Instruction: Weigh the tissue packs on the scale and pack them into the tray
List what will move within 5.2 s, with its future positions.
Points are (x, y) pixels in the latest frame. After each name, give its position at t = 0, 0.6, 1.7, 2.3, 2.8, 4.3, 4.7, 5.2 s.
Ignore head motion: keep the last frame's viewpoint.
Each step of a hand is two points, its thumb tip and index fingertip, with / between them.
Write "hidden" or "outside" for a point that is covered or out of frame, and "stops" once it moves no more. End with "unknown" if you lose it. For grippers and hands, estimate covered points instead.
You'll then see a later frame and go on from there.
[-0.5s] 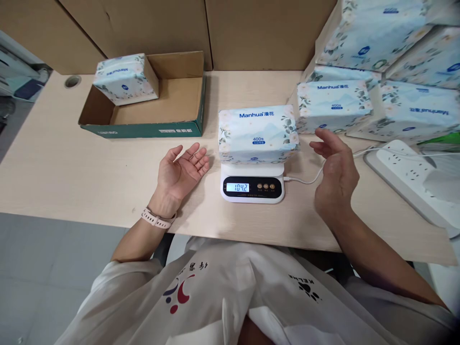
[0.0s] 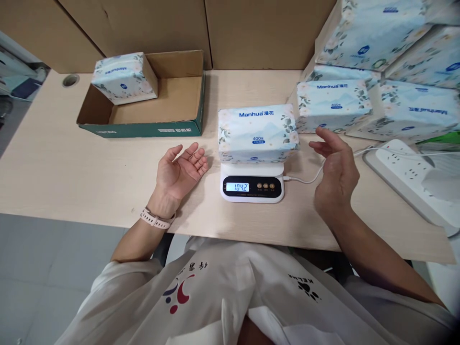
floral Manhua tissue pack: (257, 133) (257, 133) (213, 31) (167, 92) (167, 75) (166, 72) stops
floral Manhua tissue pack: (334, 105) (334, 105) (334, 105) (334, 105) (334, 105) (352, 80) (273, 120) (258, 134)
left hand: (183, 146)/(194, 145) (182, 146)/(192, 145) (183, 91)/(169, 65) (154, 107)/(142, 93) (158, 114)/(154, 114) unknown
right hand: (332, 158)/(323, 129) (329, 159)/(321, 130) (243, 107)/outside (166, 108)/(169, 78) (155, 89)/(166, 64) (384, 100)/(399, 62) (320, 152)/(312, 114) (359, 144)/(360, 110)

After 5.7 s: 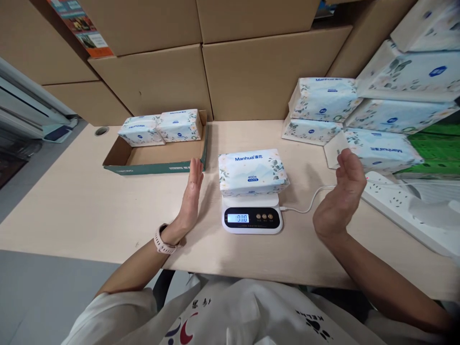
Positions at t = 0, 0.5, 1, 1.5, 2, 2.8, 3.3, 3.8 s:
floral Manhua tissue pack: (253, 172) (253, 172) (253, 172) (253, 172) (253, 172) (253, 172) (250, 173) (159, 140)
left hand: (191, 181)/(194, 154) (191, 180)/(198, 155) (192, 180)/(200, 155) (193, 184)/(202, 156) (196, 186)/(208, 161) (202, 187)/(214, 164) (220, 196)/(224, 166) (153, 142)/(139, 123)
right hand: (341, 191)/(349, 154) (339, 192)/(341, 155) (341, 194)/(337, 156) (337, 200)/(331, 161) (328, 201)/(320, 164) (311, 193)/(293, 167) (282, 195)/(278, 164) (174, 147)/(181, 126)

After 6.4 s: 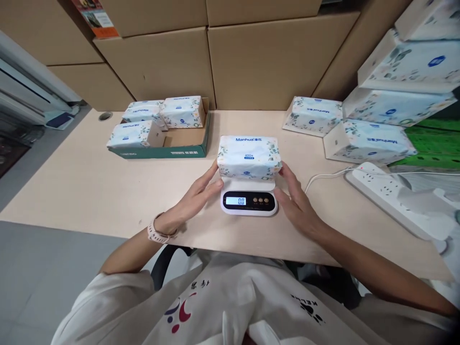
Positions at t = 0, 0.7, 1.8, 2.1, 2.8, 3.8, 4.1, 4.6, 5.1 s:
floral Manhua tissue pack: (249, 157) (250, 156) (250, 156) (250, 156) (250, 156) (246, 151) (176, 111) (177, 133) (176, 132)
left hand: (226, 179)/(230, 163) (194, 155)/(211, 160) (194, 153)/(212, 161) (193, 153)/(212, 160) (193, 153)/(211, 161) (216, 165)/(231, 145) (154, 120)/(150, 102) (169, 138)/(163, 129) (290, 108)/(296, 115)
right hand: (271, 190)/(276, 160) (336, 172)/(320, 155) (353, 173)/(325, 155) (356, 172)/(327, 155) (344, 171)/(317, 156) (266, 180)/(264, 153) (196, 143)/(202, 114) (211, 151)/(209, 135) (434, 131)/(420, 133)

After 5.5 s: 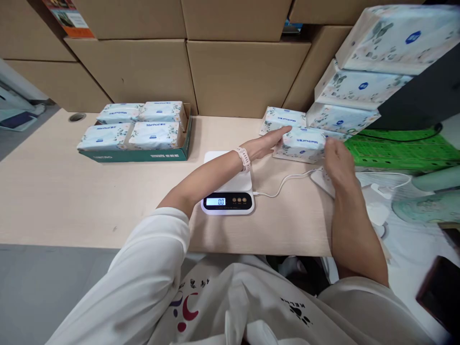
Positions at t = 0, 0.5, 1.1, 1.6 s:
floral Manhua tissue pack: (303, 145) (239, 145) (228, 160) (228, 160)
left hand: (293, 127)/(292, 130) (210, 142)/(231, 146) (179, 156)/(190, 145) (175, 157)/(196, 153)

